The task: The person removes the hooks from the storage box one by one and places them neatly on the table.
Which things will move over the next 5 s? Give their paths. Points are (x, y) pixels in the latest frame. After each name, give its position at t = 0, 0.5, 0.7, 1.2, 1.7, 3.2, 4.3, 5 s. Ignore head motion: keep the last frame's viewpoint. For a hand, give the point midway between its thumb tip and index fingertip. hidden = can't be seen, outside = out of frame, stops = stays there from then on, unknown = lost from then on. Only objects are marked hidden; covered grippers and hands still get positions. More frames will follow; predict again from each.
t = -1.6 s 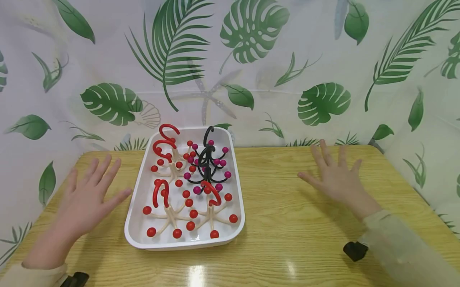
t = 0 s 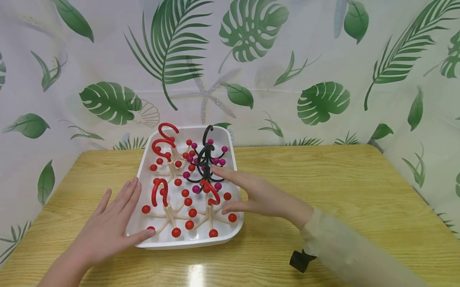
beige multi-arm hanger with red hook and balls: (210, 209) (210, 209) (210, 209) (209, 209) (209, 209) (252, 154) stops
left hand: (163, 201) (163, 205) (163, 208) (162, 211) unknown
right hand: (225, 188) (217, 190) (215, 190) (213, 192) (214, 192) (260, 139) (258, 138) (259, 134)

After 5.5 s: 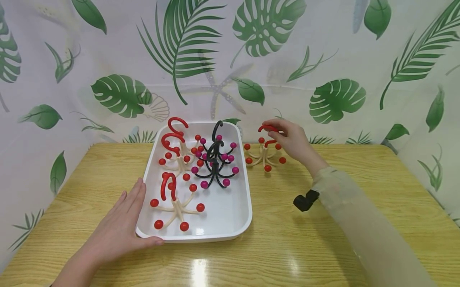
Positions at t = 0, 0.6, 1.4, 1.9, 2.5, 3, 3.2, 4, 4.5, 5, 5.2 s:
black multi-arm hanger with magenta balls: (215, 165) (215, 165) (215, 166) (216, 165) (235, 160) (276, 157) (291, 156) (306, 148) (300, 152) (294, 153) (294, 153)
right hand: (270, 131) (249, 130) (222, 148) (220, 144) (239, 134) (282, 129) (297, 129) (310, 123) (304, 129) (299, 131) (300, 132)

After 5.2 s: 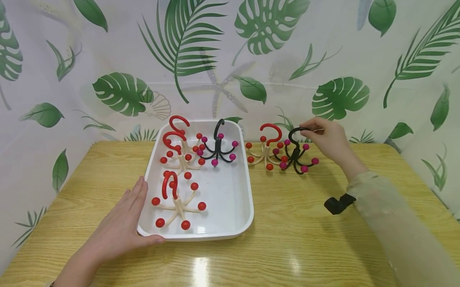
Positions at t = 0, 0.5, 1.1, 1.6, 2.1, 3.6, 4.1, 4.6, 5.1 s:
beige multi-arm hanger with red hook and balls: (178, 203) (178, 203) (178, 203) (178, 203) (178, 203) (176, 202) (183, 189) (229, 170) (278, 166)
right hand: (302, 131) (302, 131) (302, 131) (296, 126) (256, 130) (178, 177) (189, 163) (237, 142) (288, 140)

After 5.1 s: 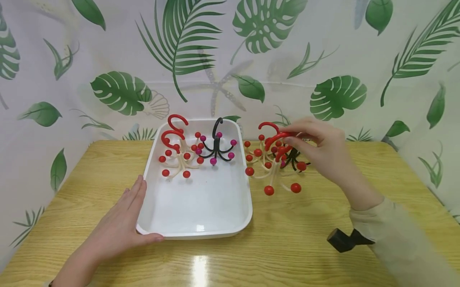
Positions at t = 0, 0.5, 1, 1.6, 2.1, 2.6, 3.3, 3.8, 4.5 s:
beige multi-arm hanger with red hook and balls: (276, 164) (300, 164) (303, 168) (302, 171) stops
right hand: (285, 138) (309, 140) (312, 144) (310, 147) (312, 148) (313, 147) (304, 142) (263, 130) (203, 133)

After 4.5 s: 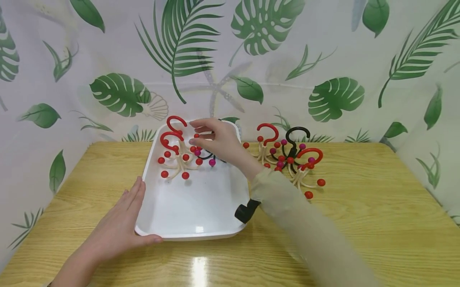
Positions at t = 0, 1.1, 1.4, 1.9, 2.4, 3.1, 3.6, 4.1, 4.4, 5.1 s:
beige multi-arm hanger with red hook and balls: (179, 157) (179, 157) (179, 157) (182, 159) (193, 157) (232, 163) (262, 162) (274, 165) (273, 168) (269, 172)
right hand: (201, 135) (186, 138) (186, 138) (188, 136) (201, 133) (241, 139) (273, 138) (283, 143) (283, 146) (279, 150)

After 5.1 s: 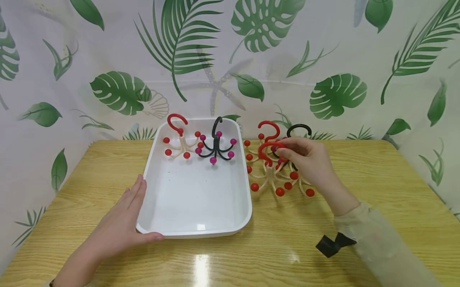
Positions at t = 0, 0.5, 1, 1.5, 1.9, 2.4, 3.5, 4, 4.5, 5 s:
right hand: (280, 148) (277, 146) (276, 152) (276, 154) (279, 155) (279, 155) (246, 126) (209, 126) (191, 119) (192, 123)

